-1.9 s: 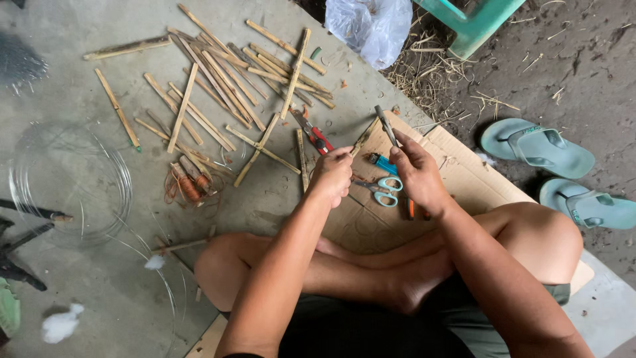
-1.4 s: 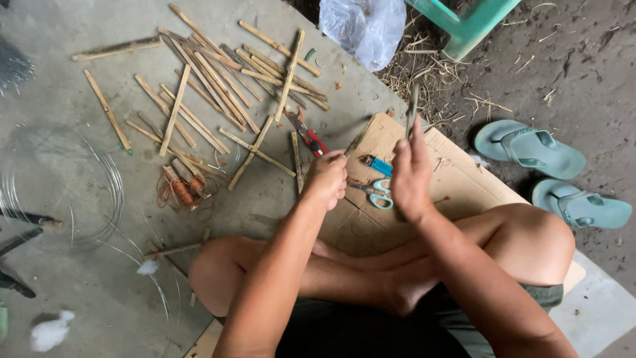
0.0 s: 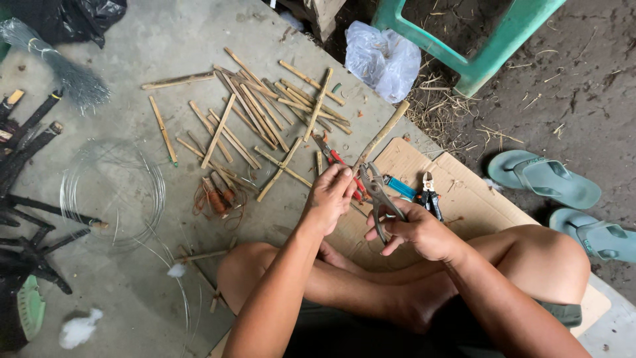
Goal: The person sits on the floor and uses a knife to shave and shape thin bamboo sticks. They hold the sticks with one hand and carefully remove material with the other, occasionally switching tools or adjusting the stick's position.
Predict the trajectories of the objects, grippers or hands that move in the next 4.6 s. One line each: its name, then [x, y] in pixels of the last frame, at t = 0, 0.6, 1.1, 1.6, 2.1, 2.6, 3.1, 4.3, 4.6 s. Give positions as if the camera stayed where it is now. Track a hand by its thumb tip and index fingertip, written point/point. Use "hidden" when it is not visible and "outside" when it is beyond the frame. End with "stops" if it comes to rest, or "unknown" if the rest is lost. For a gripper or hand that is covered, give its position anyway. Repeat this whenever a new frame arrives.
gray metal pliers: [379, 199] [376, 195] [409, 197] [413, 137] [413, 161] [409, 184] [407, 190] [385, 200] [395, 197]
bamboo stick: [376, 141] [374, 142] [264, 104] [354, 131] [358, 140] [372, 145] [373, 181] [381, 184] [382, 184]
left hand: [349, 172]/[351, 178] [345, 167]/[343, 173] [260, 140]/[263, 144] [338, 162]/[350, 158] [352, 172]/[360, 164] [367, 182]/[373, 180] [366, 197]/[372, 195] [375, 202]/[380, 203] [375, 200]/[380, 202]
right hand: [384, 226]/[371, 216] [385, 211]/[364, 200] [407, 224]/[405, 215] [420, 157]/[407, 123] [414, 179]/[403, 166] [397, 196]/[405, 194] [407, 213]/[411, 190] [387, 215]/[393, 194] [388, 206]/[397, 187]

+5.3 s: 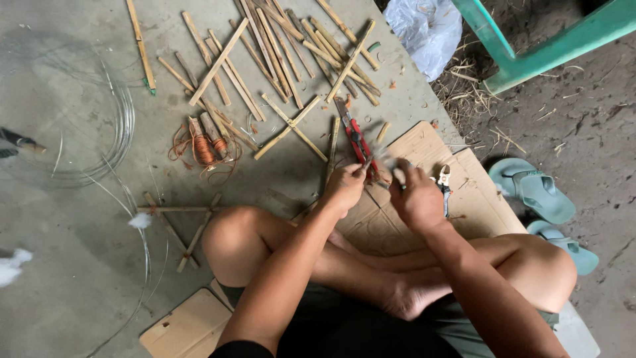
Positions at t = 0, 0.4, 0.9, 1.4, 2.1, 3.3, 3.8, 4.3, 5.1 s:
gray metal pliers: [392, 169] [401, 181] [393, 187] [388, 174] [388, 167] [458, 90] [472, 54] [431, 136] [380, 193]
bamboo stick: [376, 147] [387, 122] [410, 136] [408, 125] [401, 127] [340, 96] [333, 133] [325, 40] [353, 32]
bamboo stick: [333, 147] [333, 147] [333, 147] [333, 147] [333, 147] [333, 147] [337, 139] [325, 40] [361, 48]
bamboo stick: [287, 127] [287, 127] [287, 127] [287, 127] [287, 127] [287, 127] [287, 127] [287, 127] [319, 130]
bamboo stick: [294, 127] [294, 127] [294, 127] [294, 127] [294, 127] [294, 127] [294, 127] [294, 127] [324, 127]
left hand: [362, 168]/[365, 171] [358, 152]/[372, 154] [360, 154]/[364, 167] [366, 148]/[355, 156] [363, 144]/[354, 147] [327, 132]/[321, 129] [329, 170]/[322, 161] [332, 68]/[317, 64] [313, 145]/[315, 136]
right hand: [393, 183]/[398, 161] [406, 213]/[393, 179] [406, 213]/[381, 187] [396, 208]/[381, 183] [408, 192]/[406, 160] [456, 128]/[454, 130] [475, 71]/[457, 58] [436, 155]/[422, 133] [383, 199]/[388, 169]

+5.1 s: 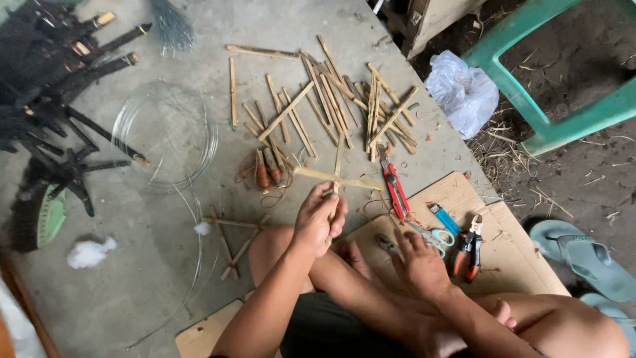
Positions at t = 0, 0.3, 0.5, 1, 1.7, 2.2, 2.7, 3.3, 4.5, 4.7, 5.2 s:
gray metal pliers: [391, 249] [388, 252] [388, 252] [388, 252] [388, 252] [388, 252] [388, 252] [388, 252] [382, 240] [398, 229] [392, 231]
bamboo stick: [336, 181] [374, 200] [383, 209] [392, 219] [353, 182] [357, 183] [360, 193] [340, 179] [369, 188] [376, 195] [386, 209]
bamboo stick: [340, 180] [360, 203] [360, 215] [370, 219] [422, 187] [389, 204] [380, 232] [400, 213] [356, 183] stops
left hand: [333, 199]/[336, 191] [360, 219]/[363, 216] [369, 231]/[374, 230] [373, 233]/[377, 226] [344, 201]/[343, 181] [369, 194]/[371, 184] [376, 197]/[376, 200] [341, 184]/[343, 181] [357, 203]/[364, 188] [360, 206]/[367, 192] [367, 216]/[373, 204]
right hand: [393, 255]/[398, 227] [389, 235]/[397, 209] [375, 233]/[380, 220] [379, 231]/[384, 232] [407, 206]/[392, 208] [397, 223]/[389, 215] [391, 220]/[382, 226] [392, 221]/[388, 217] [390, 260]/[401, 242] [397, 256]/[388, 248] [397, 260]/[392, 252]

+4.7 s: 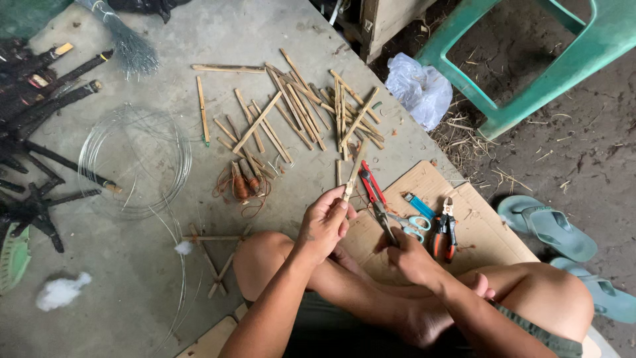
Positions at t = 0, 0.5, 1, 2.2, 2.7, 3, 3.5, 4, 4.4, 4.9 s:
gray metal pliers: [385, 223] [373, 221] [369, 228] [390, 228] [388, 240] [393, 225] [390, 218] [389, 215] [388, 211] [430, 173]
bamboo stick: [351, 184] [365, 198] [341, 188] [310, 179] [312, 190] stops
bamboo stick: [339, 175] [339, 175] [339, 175] [339, 175] [336, 188] [353, 170] [389, 186] [378, 188] [375, 187] [353, 192]
left hand: [345, 204]/[351, 190] [352, 212]/[358, 201] [332, 207]/[333, 189] [309, 189]/[305, 180] [342, 212]/[332, 207] [346, 195]/[333, 191] [362, 205]/[360, 187] [364, 209]/[361, 191] [361, 210]/[362, 195] [347, 205]/[357, 195]
right hand: [388, 252]/[379, 245] [385, 254]/[380, 247] [379, 256]/[361, 237] [394, 254]/[380, 224] [393, 264]/[379, 237] [397, 255]/[387, 243] [402, 245]/[391, 220] [401, 238]/[391, 204] [405, 232]/[393, 209] [434, 208]/[416, 175]

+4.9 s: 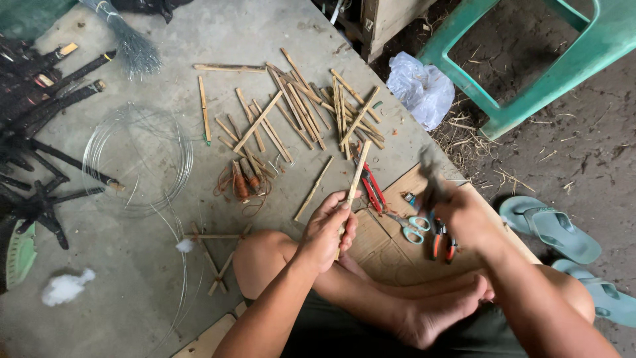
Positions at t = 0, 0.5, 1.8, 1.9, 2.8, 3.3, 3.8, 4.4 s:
gray metal pliers: [431, 177] [396, 213] [402, 270] stops
red utility knife: [370, 185] [370, 185] [366, 193] [363, 189] [431, 163] [449, 174] [523, 217] [481, 218]
bamboo stick: [353, 189] [363, 177] [300, 178] [303, 180] [407, 205] [446, 231] [319, 197] [319, 199]
left hand: [348, 206]/[359, 197] [360, 207]/[358, 184] [306, 192]/[306, 198] [311, 194]/[311, 193] [377, 248]/[393, 238] [391, 265]/[397, 246] [296, 212]/[299, 204] [307, 224]/[299, 220]
right hand: [435, 212]/[418, 179] [409, 234]/[397, 196] [371, 211]/[388, 204] [367, 211]/[384, 194] [409, 182]/[406, 172] [422, 188]/[412, 172] [495, 225]/[490, 215] [460, 231]/[456, 222]

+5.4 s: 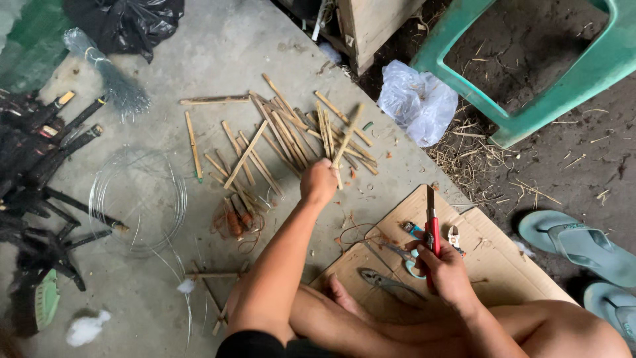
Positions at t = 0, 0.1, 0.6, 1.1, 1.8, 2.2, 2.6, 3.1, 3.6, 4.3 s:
red utility knife: [432, 234] [429, 234] [432, 229] [433, 195] [439, 246] [415, 270] [432, 259] [474, 216] [438, 242] [418, 267]
bamboo stick: [346, 137] [339, 141] [340, 156] [366, 295] outside outside outside outside outside outside
left hand: [337, 169]/[333, 169] [334, 174]/[334, 175] [342, 193]/[347, 193] [375, 271]/[395, 275] [388, 267]/[397, 237] [399, 272]/[406, 273] [397, 276]/[411, 261] [400, 280]/[410, 250] [401, 285]/[411, 256] [388, 267]/[394, 268]
right hand: [419, 246]/[413, 238] [417, 248]/[411, 239] [417, 239]/[414, 238] [407, 203]/[409, 192] [431, 254]/[440, 233] [412, 282]/[417, 260] [412, 266]/[426, 253] [468, 215]/[480, 207] [421, 245]/[442, 242] [406, 275]/[422, 262]

